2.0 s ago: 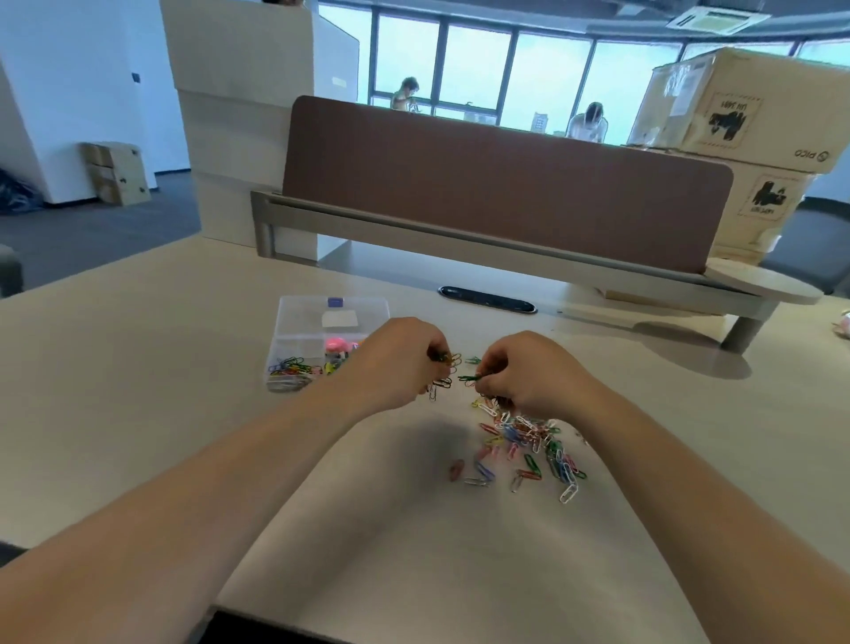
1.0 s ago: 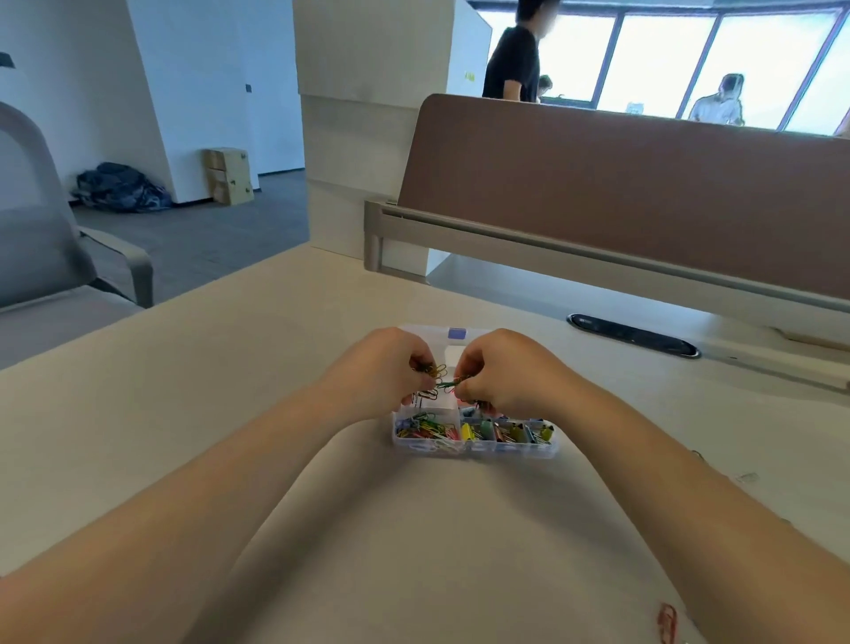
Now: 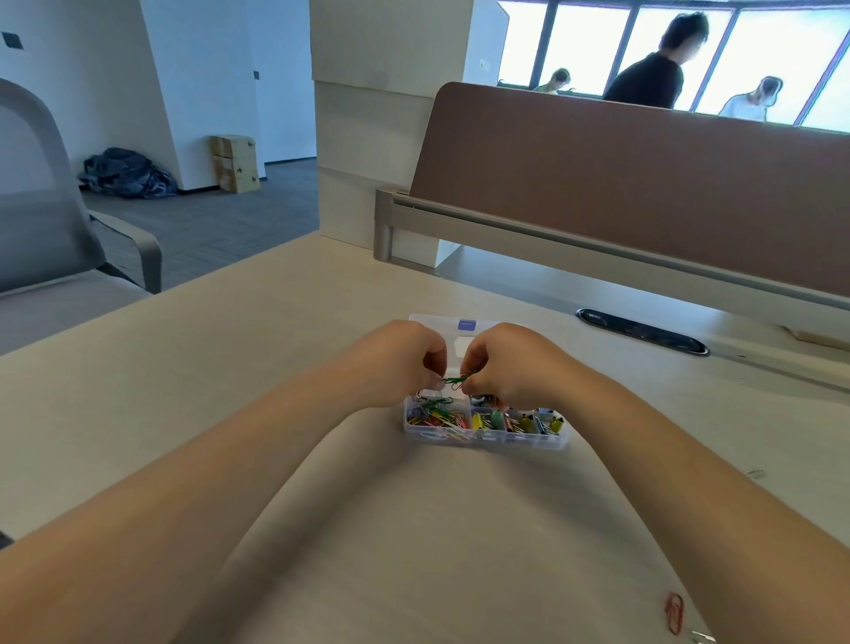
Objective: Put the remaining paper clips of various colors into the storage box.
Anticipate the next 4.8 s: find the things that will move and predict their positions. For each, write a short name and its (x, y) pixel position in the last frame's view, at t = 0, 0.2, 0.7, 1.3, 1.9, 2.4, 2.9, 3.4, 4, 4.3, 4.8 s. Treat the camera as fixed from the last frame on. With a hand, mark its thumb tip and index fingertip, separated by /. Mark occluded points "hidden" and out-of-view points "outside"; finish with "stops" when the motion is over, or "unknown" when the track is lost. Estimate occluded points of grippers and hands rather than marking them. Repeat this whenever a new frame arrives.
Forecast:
pile of colored paper clips: (732, 485) (732, 485) (732, 485) (732, 485) (732, 485) (732, 485) (732, 485) (732, 485) (732, 485) (760, 567) (723, 538)
small bunch of mostly green paper clips: (454, 381) (457, 377) (465, 380) (438, 379) (434, 381) (437, 404) (437, 404) hidden hidden hidden hidden
left hand: (443, 376)/(444, 372) (445, 368)/(445, 367) (448, 370)/(444, 372) (425, 354)/(424, 360) (428, 381)/(411, 386) (423, 370)/(423, 367) (420, 377)/(425, 386) (417, 394)/(423, 409) (676, 482)/(660, 486) (782, 595)/(724, 551) (734, 470)/(712, 453)
right hand: (461, 382)/(459, 376) (463, 380)/(461, 376) (472, 380)/(469, 375) (443, 377)/(440, 372) (436, 385)/(425, 377) (448, 374)/(431, 367) (449, 375)/(431, 368) (460, 372)/(442, 376) (702, 477)/(686, 489) outside/(780, 515) (781, 487)/(740, 460)

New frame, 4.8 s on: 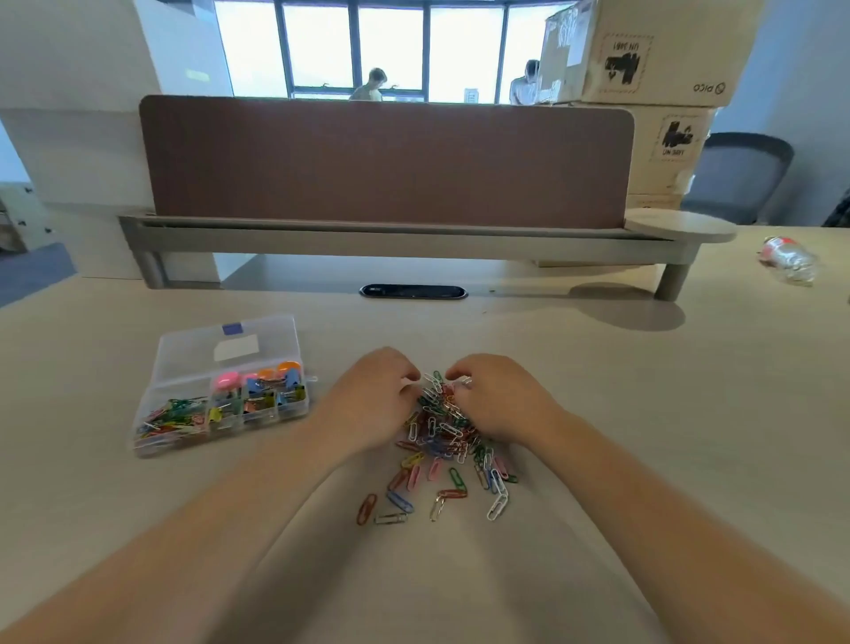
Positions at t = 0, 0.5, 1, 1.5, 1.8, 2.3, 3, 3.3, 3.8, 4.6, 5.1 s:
pile of colored paper clips: (441, 436) (441, 445) (459, 461) (463, 458) (471, 460) (465, 467) (449, 472) stops
small bunch of dark and white paper clips: hidden hidden hidden hidden hidden hidden hidden hidden hidden (440, 431) (391, 430)
few pale paper clips: hidden hidden hidden hidden hidden hidden hidden hidden hidden (463, 432) (437, 427)
left hand: (421, 380)/(419, 373) (432, 395)/(442, 383) (437, 422)/(456, 415) (444, 444)/(440, 450) (440, 438)/(450, 416) (437, 457)/(452, 441) (401, 510)/(403, 453) (414, 462)/(425, 434) (436, 459)/(430, 444) (429, 424)/(432, 422) (380, 413)/(383, 413)
right hand: (458, 382)/(444, 372) (452, 396)/(435, 397) (494, 419)/(466, 407) (491, 424)/(458, 431) (539, 425)/(508, 422) (501, 466)/(474, 464) (498, 500)/(504, 488) (480, 470)/(470, 440) (457, 460)/(448, 436) (469, 430)/(468, 430) (447, 426)/(447, 432)

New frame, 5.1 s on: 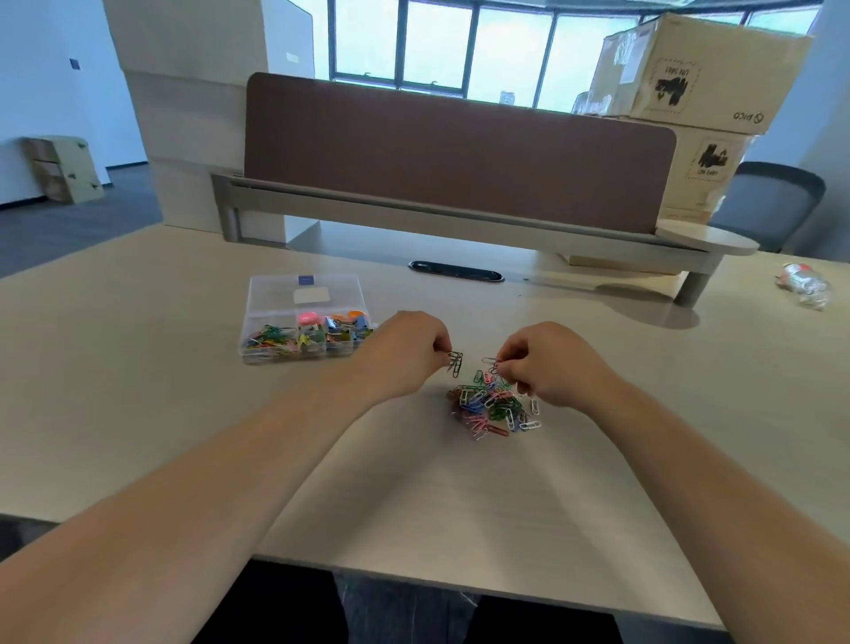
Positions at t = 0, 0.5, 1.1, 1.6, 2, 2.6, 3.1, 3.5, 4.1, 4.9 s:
small bunch of dark and white paper clips: (454, 363) (380, 327) (277, 297) (276, 324) (268, 326) hidden hidden hidden hidden hidden
few pale paper clips: (490, 365) (408, 333) (306, 302) (290, 315) (277, 319) (266, 329) hidden hidden hidden hidden
left hand: (448, 347)/(448, 349) (370, 318)/(373, 323) (267, 287)/(269, 292) (265, 315)/(271, 316) (257, 314)/(264, 312) (240, 322)/(245, 325) (257, 315)/(266, 312) (274, 304)/(283, 310) (465, 371)/(465, 367) (490, 413)/(483, 365)
right hand: (499, 365)/(497, 370) (413, 333)/(412, 337) (307, 298)/(308, 301) (293, 309)/(293, 311) (279, 314)/(278, 315) (272, 321)/(272, 317) (281, 322)/(278, 324) (302, 312)/(300, 317) (512, 365)/(493, 363) (507, 421)/(515, 377)

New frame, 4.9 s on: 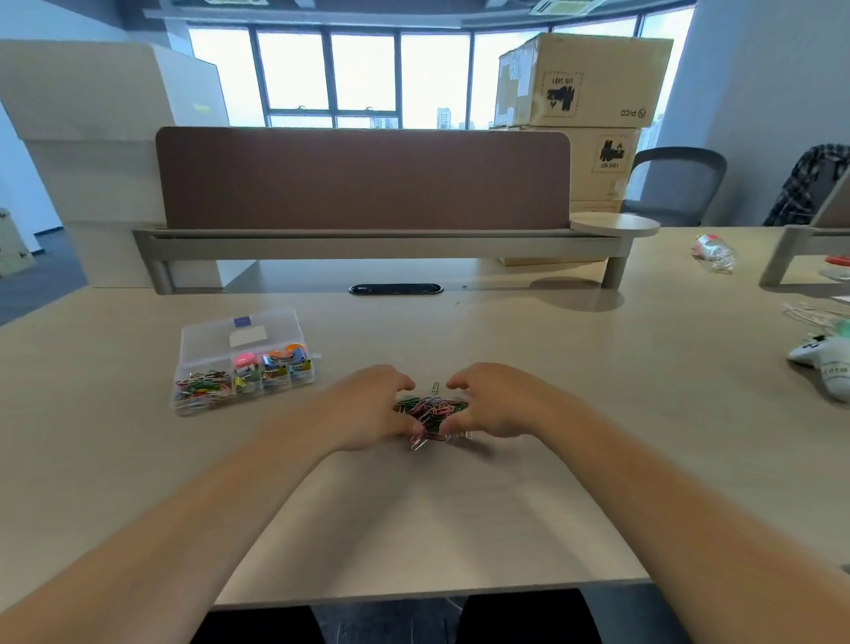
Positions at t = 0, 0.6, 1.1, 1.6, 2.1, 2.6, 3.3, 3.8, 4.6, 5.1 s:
few red and pale paper clips: hidden hidden (420, 384) (380, 382) (248, 335) (205, 346) (200, 359) (191, 360) (189, 371) hidden
small tangle of dark paper clips: hidden hidden (444, 379) (407, 380) (281, 331) (216, 335) (208, 343) (202, 350) (200, 358) (199, 366)
left hand: (423, 421)/(415, 377) (421, 402)/(418, 399) (418, 375)/(417, 377) (376, 373)/(380, 375) (237, 328)/(243, 332) (195, 341)/(197, 344) (195, 352)/(203, 352) (178, 345)/(192, 351) (181, 350)/(185, 351) (185, 352)/(196, 351)
right hand: (441, 426)/(448, 383) (446, 401)/(436, 396) (443, 383)/(451, 385) (406, 385)/(418, 390) (276, 333)/(285, 333) (211, 339)/(217, 340) (204, 345)/(210, 345) (196, 352)/(200, 350) stops

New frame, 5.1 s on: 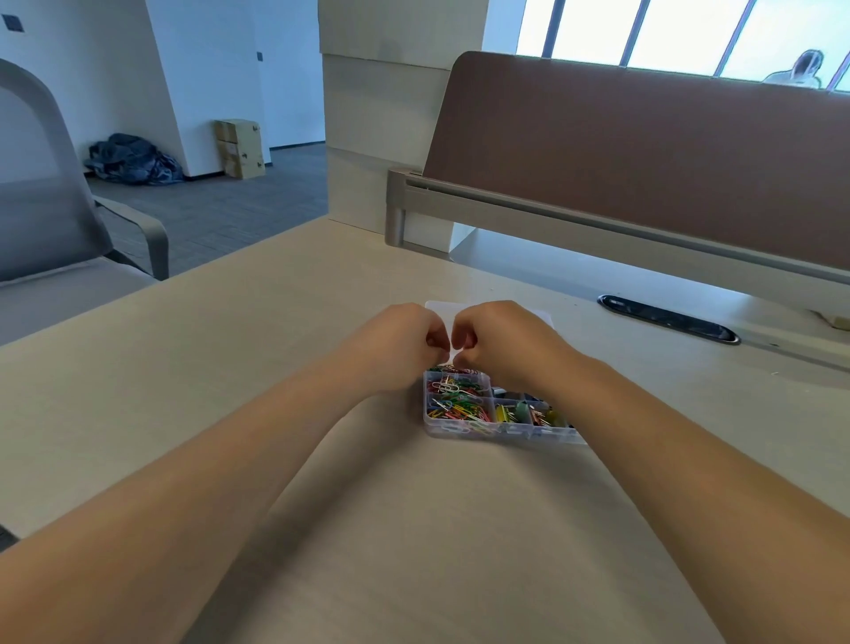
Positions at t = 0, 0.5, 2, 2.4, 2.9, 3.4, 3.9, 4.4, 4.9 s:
pile of colored paper clips: hidden hidden (825, 614) (801, 604) (790, 582) (797, 585) (782, 599) stops
few black and white paper clips: hidden hidden hidden hidden hidden hidden outside (843, 551) (678, 462)
few dark paper clips: hidden hidden hidden hidden hidden hidden outside outside (730, 490)
left hand: (443, 347)/(450, 347) (474, 351)/(474, 354) (839, 583)/(807, 602) outside/(848, 561) outside/(818, 604) outside outside (842, 542)/(817, 537) (671, 455)/(659, 456)
right hand: (453, 354)/(450, 342) (489, 344)/(487, 339) outside outside outside/(842, 591) outside outside outside (730, 465)/(727, 478)

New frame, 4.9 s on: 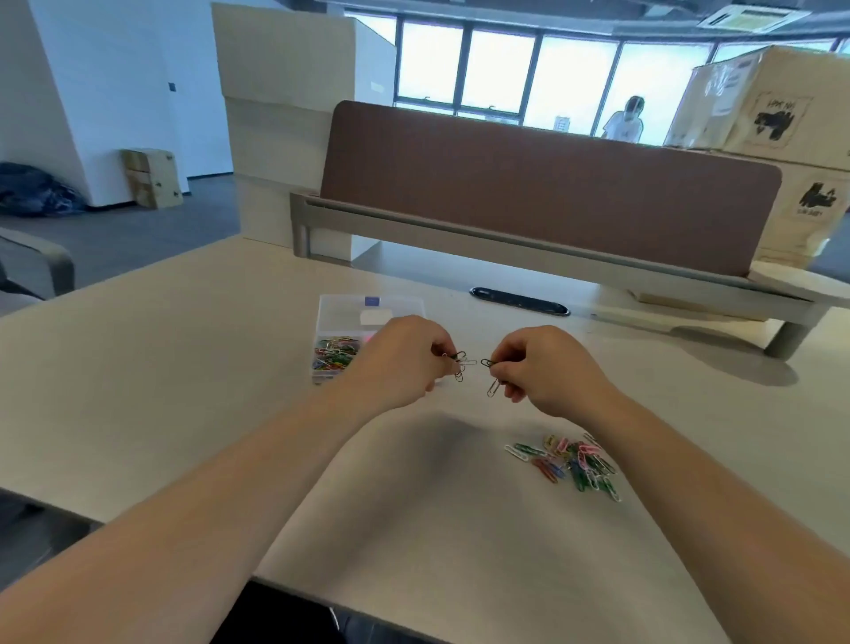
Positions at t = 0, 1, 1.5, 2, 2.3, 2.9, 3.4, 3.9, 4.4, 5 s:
few black and white paper clips: (461, 364) (340, 325) (334, 337) hidden hidden hidden hidden hidden hidden hidden
few dark paper clips: (490, 376) (354, 312) (343, 321) (332, 331) (332, 335) (332, 335) (332, 335) hidden hidden hidden
left hand: (457, 360)/(453, 364) (336, 323)/(337, 321) (329, 323)/(334, 324) (322, 313)/(323, 318) (323, 324)/(327, 327) (315, 318)/(320, 324) (312, 313)/(322, 320) (400, 330)/(402, 340) (561, 465)/(544, 422) (559, 449)/(565, 440)
right hand: (497, 365)/(493, 372) (359, 306)/(356, 309) (345, 312)/(341, 314) (338, 323)/(329, 323) (351, 324)/(335, 317) (351, 324)/(332, 319) (348, 310)/(328, 310) (436, 327)/(420, 332) (612, 424)/(586, 413) (618, 432)/(598, 433)

